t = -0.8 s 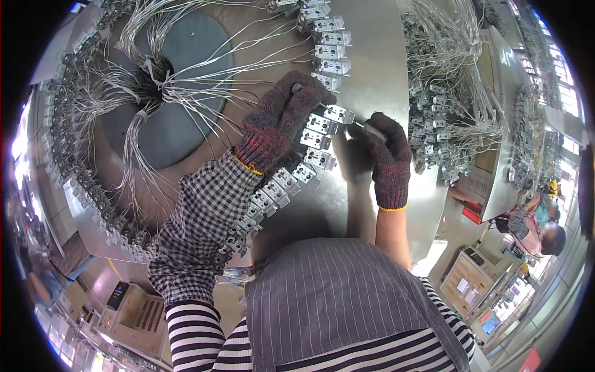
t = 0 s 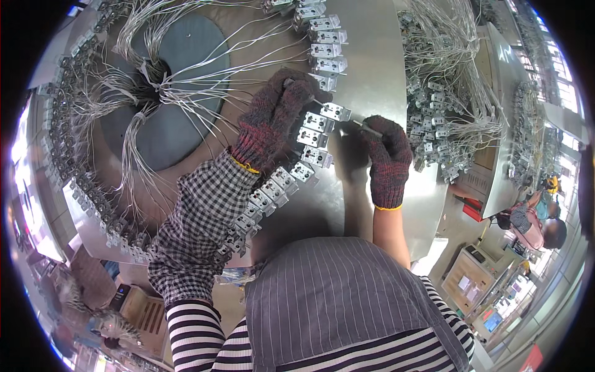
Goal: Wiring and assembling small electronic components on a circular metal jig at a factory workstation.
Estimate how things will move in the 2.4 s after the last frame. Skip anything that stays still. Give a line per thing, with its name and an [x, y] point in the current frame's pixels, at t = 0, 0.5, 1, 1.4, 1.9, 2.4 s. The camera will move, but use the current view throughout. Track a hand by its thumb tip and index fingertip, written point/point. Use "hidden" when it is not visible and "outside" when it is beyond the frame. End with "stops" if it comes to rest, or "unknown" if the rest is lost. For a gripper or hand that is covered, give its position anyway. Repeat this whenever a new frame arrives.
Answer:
thin metal hand tool: [368, 129] [365, 125] [361, 122] [367, 125] [351, 130] [349, 129]
left hand: [301, 87]/[307, 86] [307, 87]/[314, 89] [297, 82]/[307, 86] [293, 83]/[303, 85] [287, 95]/[297, 92] [287, 95]/[296, 94]
right hand: [368, 135]/[373, 121] [373, 131]/[372, 121] [369, 131]/[371, 119] [370, 132]/[374, 120] [362, 134]/[359, 125] [362, 137]/[358, 125]

